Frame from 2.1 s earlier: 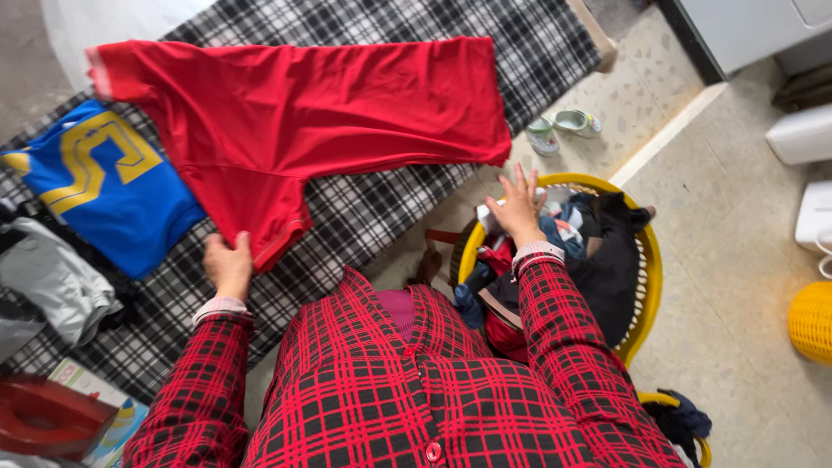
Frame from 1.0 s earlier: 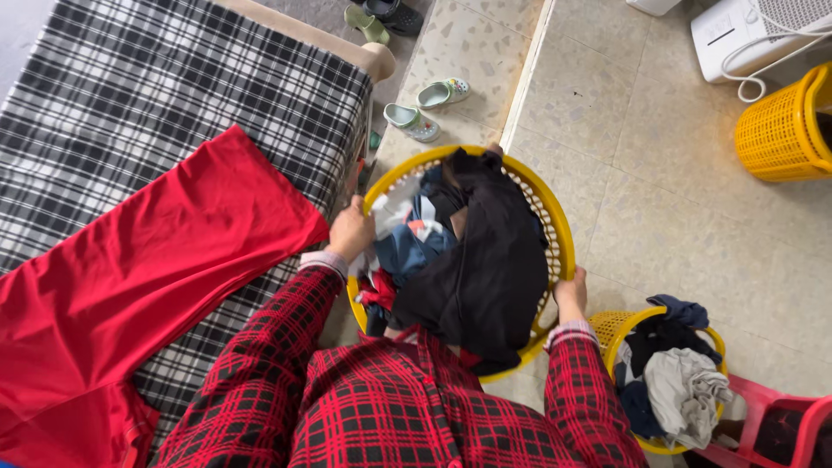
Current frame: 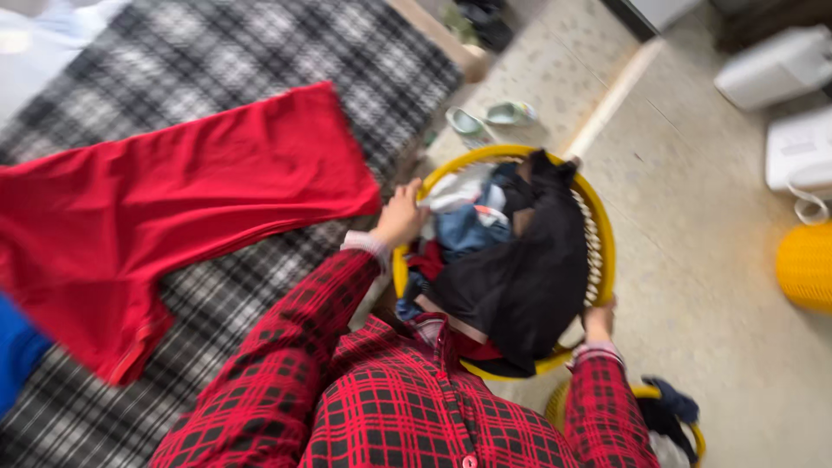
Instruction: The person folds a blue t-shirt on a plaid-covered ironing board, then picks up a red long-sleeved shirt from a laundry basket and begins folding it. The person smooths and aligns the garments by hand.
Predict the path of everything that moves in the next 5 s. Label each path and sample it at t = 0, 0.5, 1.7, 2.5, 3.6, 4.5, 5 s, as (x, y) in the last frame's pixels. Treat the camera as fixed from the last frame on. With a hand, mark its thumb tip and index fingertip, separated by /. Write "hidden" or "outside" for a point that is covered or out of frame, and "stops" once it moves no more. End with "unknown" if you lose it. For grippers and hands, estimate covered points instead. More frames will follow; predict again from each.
red t-shirt: (162, 202) (150, 216) (206, 205) (208, 198) (216, 187) (157, 151) (139, 161)
large yellow laundry basket with clothes: (504, 260) (494, 228) stops
left hand: (426, 209)/(416, 182) (127, 303)/(56, 316) (97, 270)/(57, 300) (30, 265)/(30, 259) (56, 222)/(65, 215) (206, 254)/(168, 230) (235, 300)/(186, 260)
right hand: (584, 296)/(615, 286) (562, 219)/(585, 217) (366, 88)/(387, 98) (348, 72)/(357, 63) (336, 101)/(330, 86) (249, 181)/(231, 145) (302, 123)/(308, 76)

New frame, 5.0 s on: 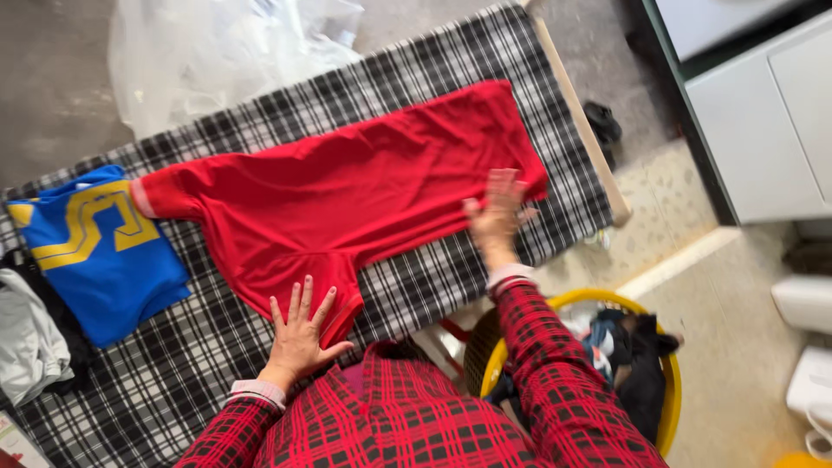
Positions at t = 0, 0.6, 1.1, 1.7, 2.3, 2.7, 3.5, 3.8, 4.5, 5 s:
red t-shirt: (348, 195) (358, 207) (354, 225) (365, 210) (369, 204) (372, 205) (360, 215) (365, 205) (381, 193) (358, 199)
left hand: (347, 339)/(328, 286) (323, 327)/(311, 304) (272, 323)/(280, 307) (260, 277)/(223, 268) (273, 279)/(242, 273) (274, 299)/(226, 288) (163, 248)/(145, 239) (283, 300)/(264, 256) (264, 244)/(277, 230) (174, 228)/(194, 207)
right hand: (465, 200)/(495, 169) (325, 336)/(305, 301) (343, 348)/(331, 336) (375, 229)/(388, 206) (368, 239)/(378, 206) (378, 274)/(386, 232) (466, 139)/(485, 109) (522, 177)/(562, 165) (568, 155)/(564, 150) (561, 103)/(554, 104)

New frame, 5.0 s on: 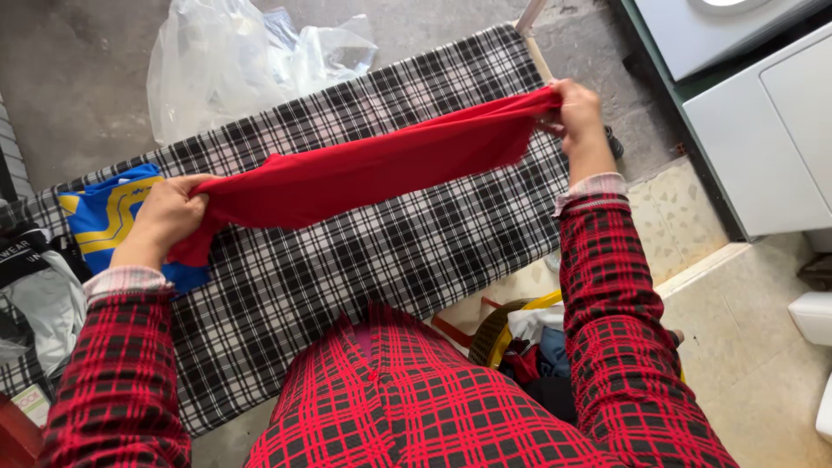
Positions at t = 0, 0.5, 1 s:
red t-shirt: (370, 169) (373, 177) (379, 207)
left hand: (203, 192)/(221, 175) (259, 243)/(282, 224) (342, 291)/(338, 253)
right hand: (556, 81)/(550, 83) (540, 160)/(544, 162) (530, 182)/(548, 177)

